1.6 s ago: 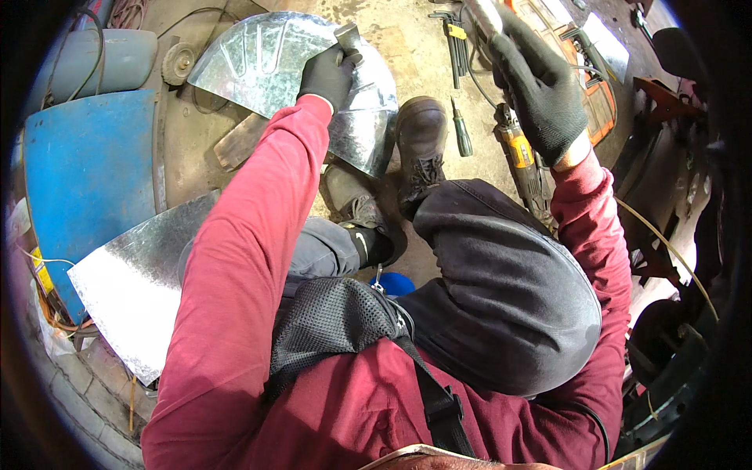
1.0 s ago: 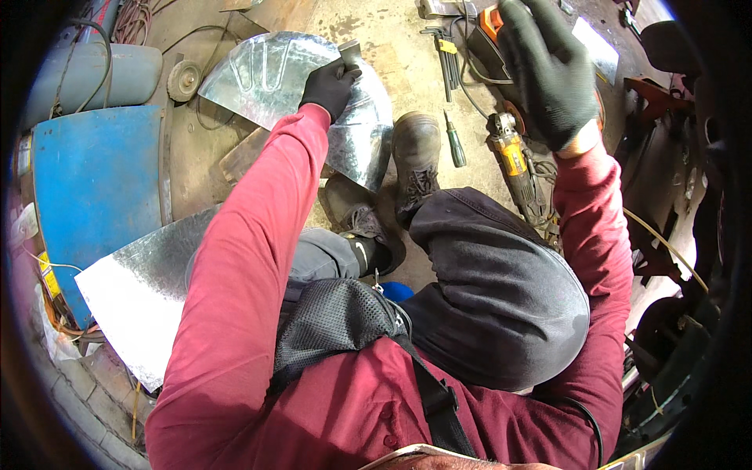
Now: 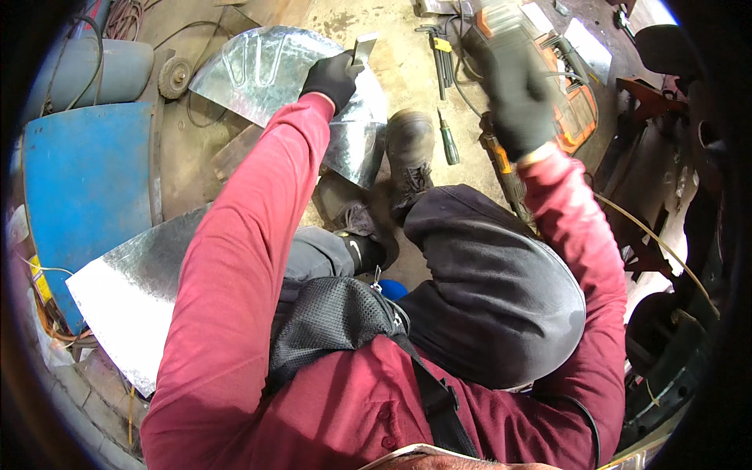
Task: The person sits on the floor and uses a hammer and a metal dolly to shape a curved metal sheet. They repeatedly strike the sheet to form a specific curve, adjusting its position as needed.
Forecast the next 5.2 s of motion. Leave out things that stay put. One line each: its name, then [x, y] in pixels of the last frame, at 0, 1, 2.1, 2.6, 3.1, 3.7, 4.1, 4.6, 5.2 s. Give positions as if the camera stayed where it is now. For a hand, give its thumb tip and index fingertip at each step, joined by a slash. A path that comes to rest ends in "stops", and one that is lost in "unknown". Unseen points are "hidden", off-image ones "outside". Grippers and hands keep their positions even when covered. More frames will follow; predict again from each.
semicircular ribbed metal sheet: [295, 88] [295, 88] [295, 88] [302, 85] [315, 100] stops
hammer with silver handle: [499, 19] [453, 95] hidden hidden hidden hidden hidden hidden hidden
flat steel dolly bar: [362, 52] [313, 61] [346, 163] [330, 184] [297, 154] [302, 128] [310, 124] [320, 126] [329, 119]
left hand: [359, 70]/[353, 66] [325, 81]/[319, 80] [335, 187]/[336, 164] [323, 201]/[320, 197] [302, 169]/[306, 165] [313, 135]/[314, 130] [313, 140]/[311, 136] [320, 138]/[312, 127] [324, 136]/[324, 122]
right hand: [462, 67]/[461, 36] [466, 128]/[466, 106] [480, 205]/[486, 191] [374, 103]/[388, 89] [398, 158]/[406, 132] [442, 174]/[455, 157] [440, 203]/[445, 200] [457, 203]/[460, 201] [529, 217]/[528, 218]

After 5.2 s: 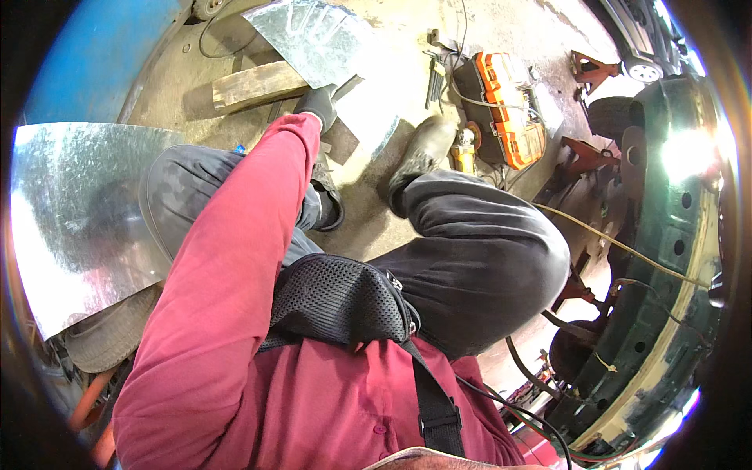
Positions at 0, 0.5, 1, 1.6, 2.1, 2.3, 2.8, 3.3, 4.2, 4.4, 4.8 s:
hammer with silver handle: hidden [516, 146] [460, 101] [462, 104] [460, 114] [457, 112] [442, 105] [420, 108] [421, 104] [423, 99] [432, 38]
flat steel dolly bar: [344, 89] [320, 80] [340, 47] [342, 45] [346, 37] [344, 34] [343, 36] [349, 36] [348, 39] [351, 40] [357, 56]
left hand: [335, 101]/[337, 91] [328, 93]/[326, 89] [353, 57]/[344, 52] [352, 54]/[346, 53] [356, 47]/[344, 47] [356, 47]/[344, 46] [357, 46]/[343, 47] [357, 49]/[347, 48] [361, 51]/[352, 52] [360, 53]/[349, 53] [356, 61]/[352, 57]
right hand: [489, 209]/[487, 212] [511, 159]/[505, 161] [463, 122]/[461, 125] [464, 124]/[464, 132] [463, 134]/[463, 141] [462, 133]/[461, 140] [452, 127]/[449, 123] [435, 127]/[432, 120] [433, 122]/[432, 120] [435, 116]/[434, 113] [440, 68]/[438, 53]

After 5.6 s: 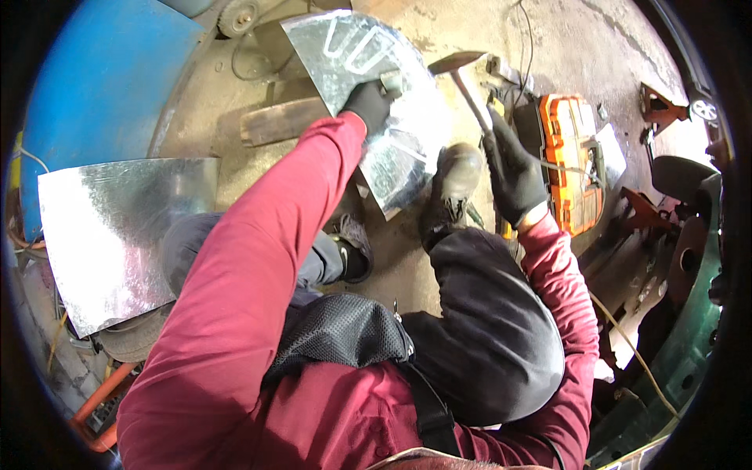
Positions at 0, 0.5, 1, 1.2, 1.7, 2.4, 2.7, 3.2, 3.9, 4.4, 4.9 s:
hammer with silver handle: [472, 99] [495, 88] [447, 122] [471, 130] [490, 103] [482, 86] [558, 53] [499, 64] [494, 113] [627, 201] [490, 125]
flat steel dolly bar: [390, 83] [389, 79] [396, 91] [387, 93] [390, 85] [390, 82] [398, 82] [392, 78] [393, 114] [397, 141] [383, 139]
left hand: [400, 96]/[396, 90] [395, 91]/[389, 90] [400, 97]/[396, 92] [394, 101]/[398, 96] [405, 96]/[395, 96] [403, 95]/[390, 95] [408, 94]/[396, 95] [412, 94]/[403, 94] [399, 128]/[387, 128] [394, 159]/[384, 149] [387, 164]/[377, 156]
right hand: [487, 146]/[491, 113] [505, 130]/[509, 103] [471, 157]/[469, 124] [490, 168]/[490, 137] [503, 147]/[506, 123] [498, 135]/[502, 105] [546, 113]/[550, 84] [516, 123]/[524, 92] [509, 149]/[513, 126] [622, 252]/[633, 224] [472, 149]/[479, 149]

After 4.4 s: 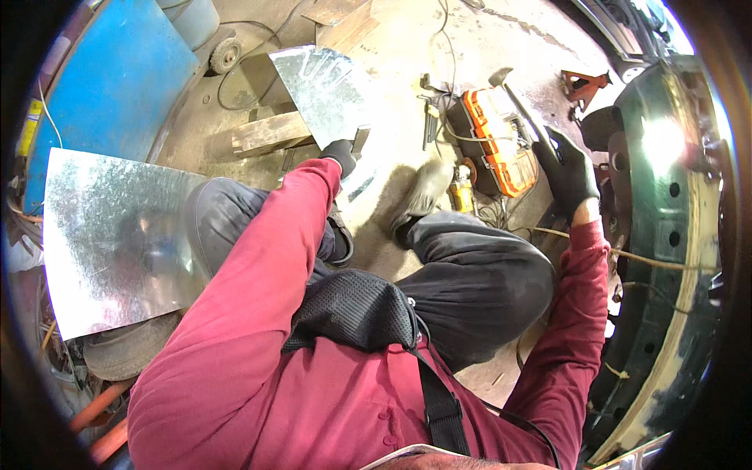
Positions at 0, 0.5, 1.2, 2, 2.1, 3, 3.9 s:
hammer with silver handle: [525, 114] [427, 116] [390, 152] [397, 147] [402, 142] [410, 77] [392, 98]
flat steel dolly bar: [358, 142] [347, 143] [328, 114] [349, 90] [345, 96] [353, 108] [355, 107]
left hand: [358, 155]/[348, 152] [353, 161]/[344, 158] [330, 128]/[324, 132] [360, 102]/[351, 105] [354, 110]/[344, 114] [356, 113]/[349, 114] [359, 111]/[356, 111]
right hand: [536, 144]/[540, 130] [416, 135]/[422, 137] [373, 159]/[374, 159] [384, 155]/[398, 151] [388, 150]/[402, 147] [422, 113]/[425, 86] [411, 130]/[407, 104]

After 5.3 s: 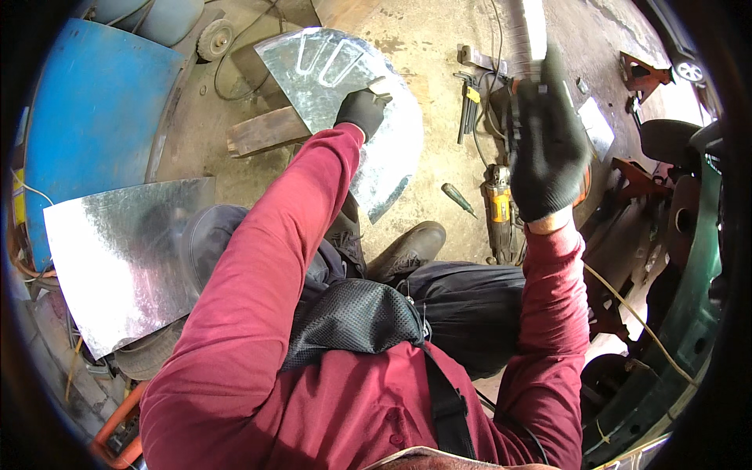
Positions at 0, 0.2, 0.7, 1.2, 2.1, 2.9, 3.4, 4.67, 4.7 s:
hammer with silver handle: [529, 33] [426, 102] [451, 120] [431, 132] [447, 110] [444, 112] [546, 26] [442, 87] [448, 100]
flat steel dolly bar: [380, 89] [386, 93] [370, 92] [370, 94] [382, 94] [383, 93] [385, 85] [390, 77] [387, 87]
right hand: [511, 102]/[526, 60] [455, 141]/[453, 107] [437, 138]/[451, 147] [409, 148]/[413, 156] [440, 131]/[448, 133] [454, 153]/[462, 118] [542, 103]/[545, 73] [448, 141]/[454, 129] [447, 138]/[454, 132]

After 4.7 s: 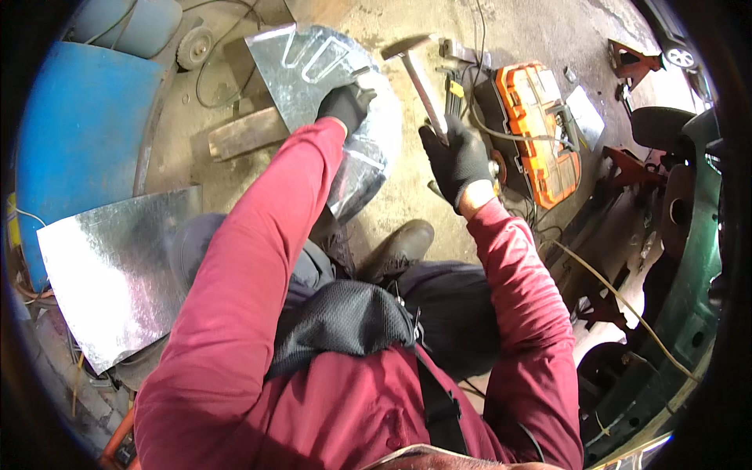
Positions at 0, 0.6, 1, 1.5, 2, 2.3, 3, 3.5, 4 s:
hammer with silver handle: [425, 92] [406, 96] [399, 97] [399, 97] [428, 68] [579, 15] [466, 53] [421, 81] [437, 77]
flat steel dolly bar: [364, 81] [335, 88] [327, 84] [343, 83] [365, 80] [375, 76] [361, 76] [379, 74] [371, 76]
left hand: [370, 89]/[357, 94] [353, 96]/[340, 99] [347, 93]/[336, 95] [361, 92]/[353, 90] [365, 91]/[357, 95] [375, 89]/[368, 91] stops
right hand: [426, 131]/[433, 124] [385, 114]/[387, 111] [379, 115]/[380, 112] [380, 114]/[381, 115] [422, 95]/[434, 87] [532, 77]/[531, 54] [469, 105]/[476, 81] [440, 121]/[445, 93] [449, 126]/[456, 97]

